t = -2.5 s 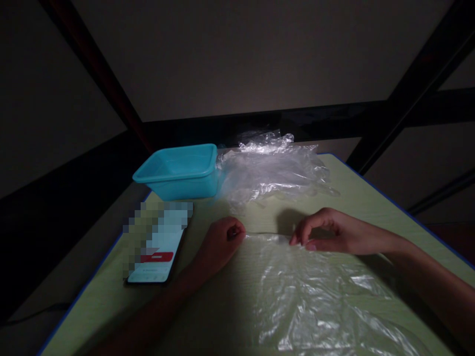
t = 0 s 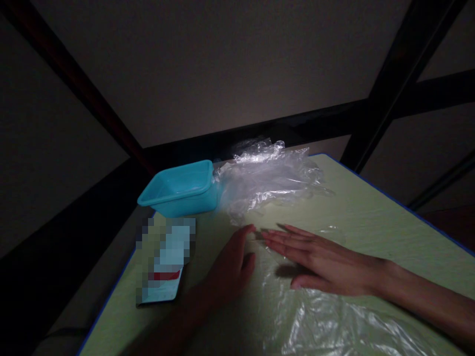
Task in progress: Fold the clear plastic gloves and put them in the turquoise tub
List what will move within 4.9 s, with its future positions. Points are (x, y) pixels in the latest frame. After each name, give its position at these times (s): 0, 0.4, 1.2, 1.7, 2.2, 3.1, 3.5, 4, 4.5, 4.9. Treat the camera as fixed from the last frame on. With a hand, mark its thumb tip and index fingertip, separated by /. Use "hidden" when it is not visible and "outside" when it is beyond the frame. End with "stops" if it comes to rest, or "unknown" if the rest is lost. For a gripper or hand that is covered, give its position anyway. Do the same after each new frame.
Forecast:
clear plastic glove: (312, 292) (313, 293) (311, 296) (309, 295) (309, 292) (310, 294) (311, 294) (312, 284) (308, 274) (310, 274)
left hand: (250, 255)/(254, 228) (245, 259)/(251, 243) (244, 258)/(249, 241) (243, 257)/(250, 238) (265, 272)/(272, 243) (250, 258)/(250, 234) (240, 248)/(242, 228) (241, 249)/(245, 232) (247, 248)/(244, 225) (242, 237)/(235, 217)
right hand: (289, 289)/(261, 241) (305, 316)/(267, 256) (313, 323)/(271, 262) (309, 306)/(271, 255) (311, 310)/(273, 255) (312, 310)/(271, 257) (309, 288)/(274, 244) (312, 236)/(294, 232) (311, 226)/(296, 222) (309, 228)/(295, 224)

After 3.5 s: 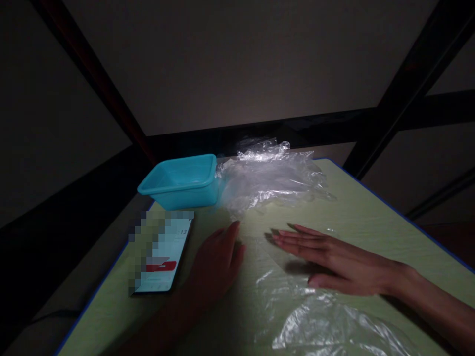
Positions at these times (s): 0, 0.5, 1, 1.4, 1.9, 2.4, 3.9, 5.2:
clear plastic glove: (308, 295) (309, 285) (305, 275) (308, 275) (307, 274) (312, 277) (307, 270) (307, 270)
left hand: (239, 244)/(242, 224) (240, 245)/(245, 229) (245, 245)/(244, 222) (241, 234)/(235, 213) (241, 238)/(246, 232) (283, 303)/(292, 305) (263, 312)/(284, 327) outside/(306, 323)
right hand: (307, 289)/(274, 242) (312, 237)/(294, 232) (312, 228)/(296, 223) (310, 230)/(295, 225) (335, 282)/(308, 262) outside/(356, 332) (325, 262)/(337, 271) outside/(319, 291)

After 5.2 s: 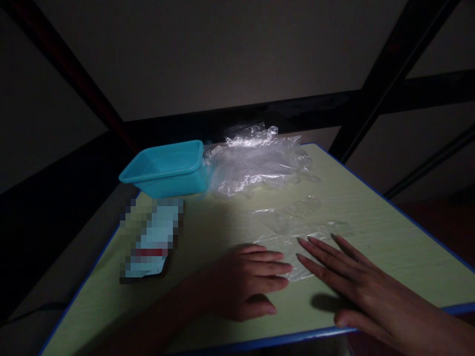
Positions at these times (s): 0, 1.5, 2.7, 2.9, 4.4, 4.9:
clear plastic glove: (291, 244) (289, 244) (285, 247) (285, 252) (300, 274) (296, 278)
left hand: (279, 317)/(289, 288) (278, 315)/(289, 288) (243, 238)/(250, 232) (247, 245)/(255, 241) (272, 286)/(282, 254) (270, 280)/(279, 269)
right hand: (329, 325)/(300, 260) (325, 284)/(302, 247) (347, 264)/(327, 232) (345, 252)/(326, 227) outside/(313, 297) (342, 331)/(314, 297)

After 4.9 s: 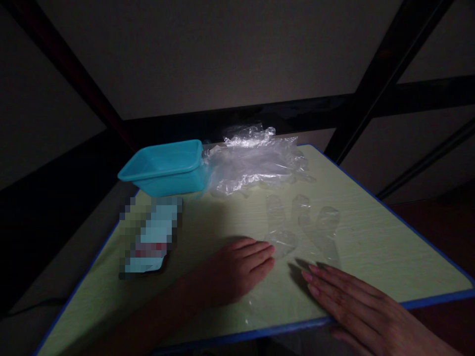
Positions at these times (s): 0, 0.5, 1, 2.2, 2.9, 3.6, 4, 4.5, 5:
clear plastic glove: (289, 272) (288, 285) (288, 289) (294, 278) (298, 254) (296, 244) stops
left hand: (265, 274)/(274, 264) (261, 309)/(269, 294) (260, 307)/(268, 297) (252, 269)/(261, 276) (258, 241)/(254, 254) (256, 238)/(255, 249) (257, 238)/(256, 248) (261, 240)/(254, 246) (260, 245)/(260, 235)
right hand: (331, 320)/(306, 288) (327, 328)/(297, 299) (321, 333)/(289, 293) (332, 312)/(296, 277) (332, 253)/(316, 239) (334, 274)/(338, 227) (334, 267)/(330, 231) (339, 266)/(336, 230) (332, 266)/(330, 233)

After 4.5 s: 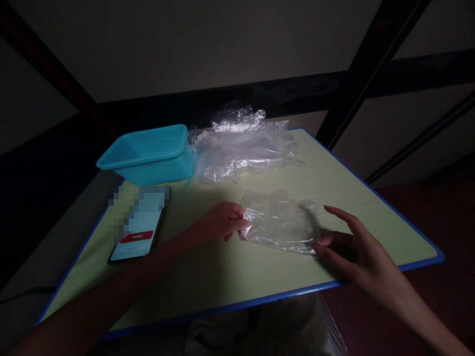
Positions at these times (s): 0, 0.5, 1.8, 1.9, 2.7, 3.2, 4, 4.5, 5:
clear plastic glove: (281, 223) (280, 224) (281, 222) (281, 222) (277, 230) (274, 221) (268, 215) stops
left hand: (248, 224)/(241, 229) (247, 228)/(248, 219) (274, 285)/(283, 237) (273, 284)/(282, 237) (261, 236)/(257, 207) (234, 223)/(230, 199) (233, 227)/(239, 200) (234, 225)/(238, 205) (230, 222)/(237, 204)
right hand: (319, 243)/(320, 211) (314, 243)/(313, 214) (313, 314)/(298, 254) (315, 314)/(298, 253) (281, 243)/(270, 210) (276, 229)/(267, 195) (278, 223)/(266, 187) (280, 218)/(268, 187) (281, 218)/(267, 187)

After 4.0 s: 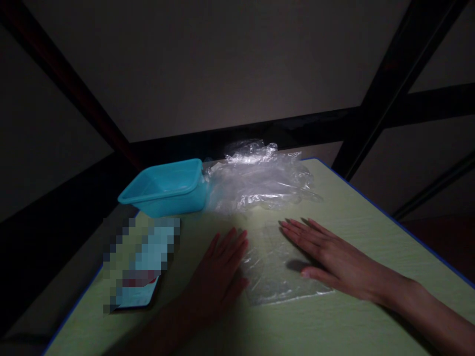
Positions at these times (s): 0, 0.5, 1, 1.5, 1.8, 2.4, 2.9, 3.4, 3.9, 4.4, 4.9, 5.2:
clear plastic glove: (284, 265) (283, 266) (280, 264) (277, 263) (277, 263) (276, 263) (276, 262) (275, 261) (274, 256) (274, 256) (274, 256) (275, 252)
left hand: (243, 275)/(250, 242) (244, 274)/(249, 247) (239, 269)/(248, 245) (258, 303)/(269, 303) (257, 302)/(268, 303) (259, 305)/(271, 292) (258, 306)/(269, 291) (257, 304)/(268, 293) (256, 299)/(265, 296) (256, 293)/(262, 303) (253, 292)/(259, 294) (248, 281)/(254, 288)
right hand: (297, 277)/(280, 229) (299, 270)/(282, 228) (300, 270)/(281, 228) (310, 299)/(305, 298) (307, 298)/(304, 295) (325, 294)/(302, 290) (334, 292)/(311, 293) (317, 281)/(315, 295) (323, 274)/(321, 286) (329, 277)/(316, 282) (318, 275)/(319, 289) (317, 267)/(310, 273)

